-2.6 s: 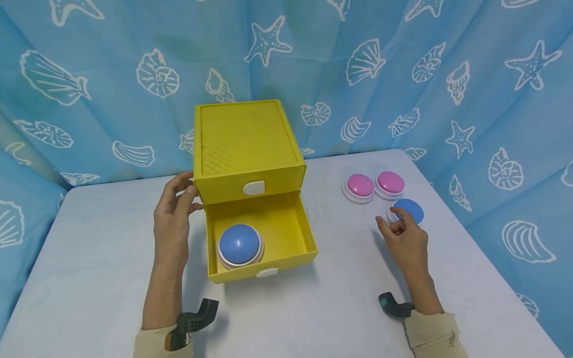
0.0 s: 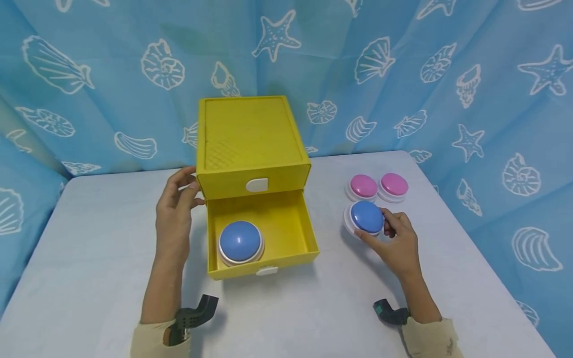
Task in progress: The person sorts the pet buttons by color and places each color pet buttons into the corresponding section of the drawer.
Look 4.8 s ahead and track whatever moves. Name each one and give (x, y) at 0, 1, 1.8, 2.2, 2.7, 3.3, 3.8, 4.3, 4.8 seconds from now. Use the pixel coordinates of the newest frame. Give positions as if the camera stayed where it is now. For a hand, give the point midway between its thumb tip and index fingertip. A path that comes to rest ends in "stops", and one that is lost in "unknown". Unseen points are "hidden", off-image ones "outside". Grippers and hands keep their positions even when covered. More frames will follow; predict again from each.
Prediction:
blue pet button: (365, 219) (329, 222) (286, 233) (285, 237) (290, 234) stops
yellow drawer with white handle: (261, 238) (261, 238) (261, 238) (261, 238) (262, 237) (262, 238) (261, 236) (259, 229) (259, 224)
right hand: (369, 220) (334, 224) (304, 222) (305, 235) (284, 271) (281, 269) (280, 263) (277, 253) (276, 243)

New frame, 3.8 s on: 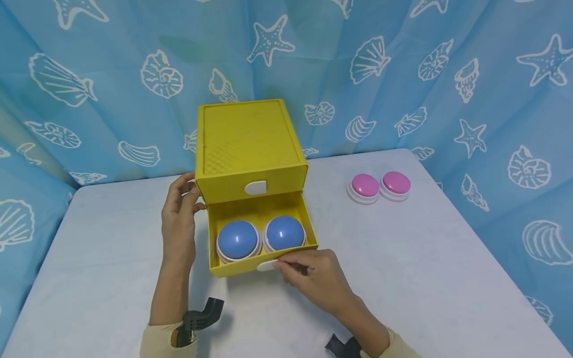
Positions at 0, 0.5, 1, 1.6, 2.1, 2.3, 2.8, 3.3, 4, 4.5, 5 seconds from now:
yellow drawer with white handle: (261, 238) (260, 231) (259, 226) (257, 219) (256, 215) (256, 213) (256, 208) stops
yellow drawer with white handle: hidden hidden hidden hidden hidden (255, 227) (255, 227) (256, 226) (257, 229) (258, 239) (259, 243)
right hand: (280, 264) (277, 254) (276, 245) (274, 232) (273, 223) (272, 219) (270, 211) (271, 228) (271, 235) (275, 254) (276, 264)

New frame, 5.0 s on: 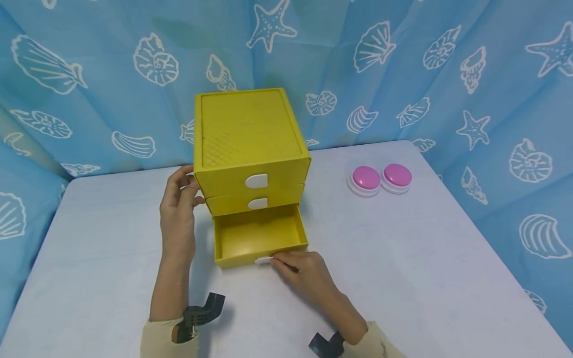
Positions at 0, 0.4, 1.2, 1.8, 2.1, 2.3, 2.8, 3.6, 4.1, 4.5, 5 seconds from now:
pink pet button: (365, 180) (365, 180) (365, 180) (365, 180) (365, 180) (365, 180) (365, 181) (359, 199) (343, 213) (323, 226) (306, 238)
yellow drawer with white handle: (260, 238) (260, 244) (262, 252) stops
right hand: (277, 258) (277, 271) (290, 290) (364, 210) (371, 193) (369, 189) (367, 185) (362, 201) (347, 217) (331, 232) (312, 243)

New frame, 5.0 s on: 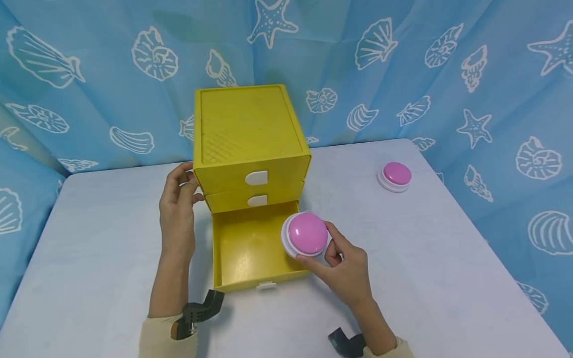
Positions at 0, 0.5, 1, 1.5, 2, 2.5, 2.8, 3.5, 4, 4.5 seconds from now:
pink pet button: (305, 236) (276, 247) (250, 250) (244, 261) stops
pink pet button: (396, 176) (396, 176) (396, 176) (396, 176) (396, 176) (396, 176) (396, 176) (397, 177) (396, 181) (382, 192)
right hand: (312, 241) (284, 252) (261, 253) (291, 242) (333, 221) (376, 195) (393, 189) (400, 180) (401, 180) (388, 192)

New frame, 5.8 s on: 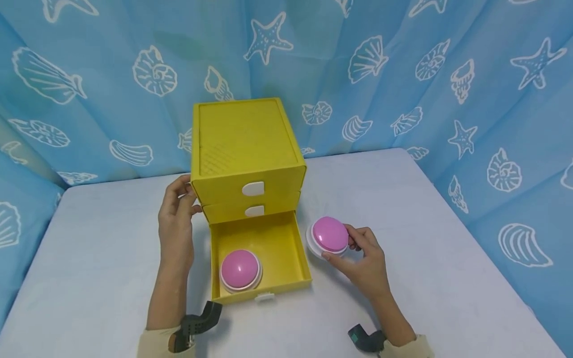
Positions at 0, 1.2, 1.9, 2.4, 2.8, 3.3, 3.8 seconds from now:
pink pet button: (329, 238) (282, 264) stops
right hand: (336, 239) (305, 261) (278, 294) (277, 285) (276, 282) (275, 273) (275, 266)

